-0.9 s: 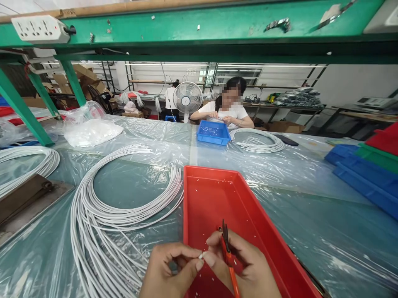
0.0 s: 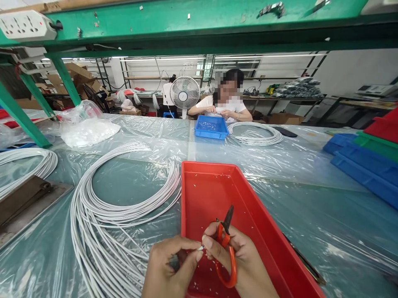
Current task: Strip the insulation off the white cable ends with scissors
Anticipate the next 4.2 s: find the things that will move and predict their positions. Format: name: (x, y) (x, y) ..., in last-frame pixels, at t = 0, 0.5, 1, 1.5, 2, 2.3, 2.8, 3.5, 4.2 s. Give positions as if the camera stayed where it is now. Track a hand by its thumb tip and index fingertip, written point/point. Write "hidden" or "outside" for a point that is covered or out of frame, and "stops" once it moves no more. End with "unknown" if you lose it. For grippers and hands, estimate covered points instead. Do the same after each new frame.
orange-handled scissors: (225, 240) (217, 235) (226, 247) (218, 241) (215, 242) (219, 251) (210, 247) (225, 251) (214, 241)
white cable: (201, 248) (200, 251) (192, 240) (194, 245) (194, 244) (190, 241) (188, 241) (188, 236) (192, 242)
left hand: (200, 250)/(206, 251) (201, 252)/(209, 256) (191, 243)/(195, 247) (193, 252)/(203, 246) (193, 247)/(198, 249) (191, 242)/(193, 249) (192, 242)/(192, 252) (189, 239)/(192, 234) (193, 238)/(200, 255)
right hand: (205, 238)/(206, 237) (202, 235)/(201, 234) (206, 239)/(209, 238) (198, 243)/(202, 240) (196, 240)/(199, 239) (208, 245)/(213, 241) (211, 242)/(214, 241) (207, 239)/(219, 257) (190, 235)/(197, 244)

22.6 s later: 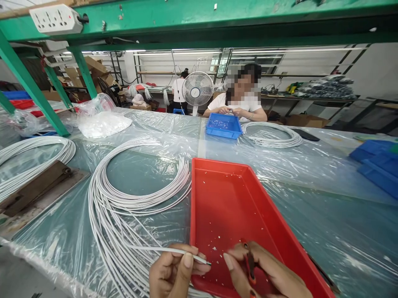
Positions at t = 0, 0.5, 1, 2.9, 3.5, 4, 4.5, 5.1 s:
orange-handled scissors: hidden hidden (225, 261) (265, 249) (275, 258) (270, 253) (265, 248) (248, 216)
white cable: hidden hidden hidden hidden hidden hidden (180, 186) (212, 217)

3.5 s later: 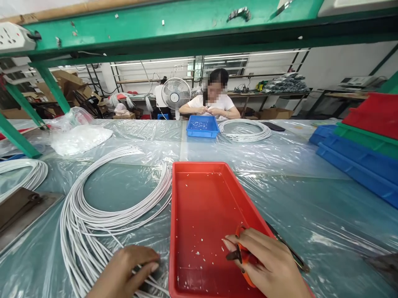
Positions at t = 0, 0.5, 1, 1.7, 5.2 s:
orange-handled scissors: (242, 257) (238, 252) (235, 248) (213, 219) (214, 252)
white cable: hidden hidden (158, 196) (184, 225) (173, 220)
left hand: (157, 261)/(164, 256) (174, 202)/(173, 196) (162, 197)/(166, 189) (174, 234)/(186, 225) (181, 222)/(187, 229)

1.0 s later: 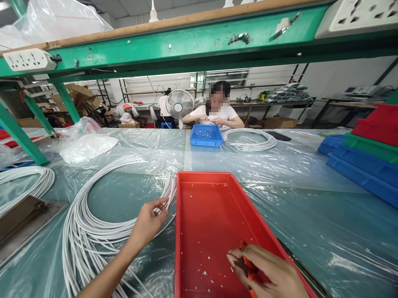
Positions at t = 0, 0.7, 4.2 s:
orange-handled scissors: (248, 270) (223, 236) (224, 274)
white cable: (163, 208) (192, 241) (180, 235)
left hand: (168, 209)/(171, 200) (181, 251)/(193, 241) (189, 238)/(195, 246)
right hand: (236, 260)/(233, 265) (202, 230)/(205, 236) (207, 264)/(207, 274)

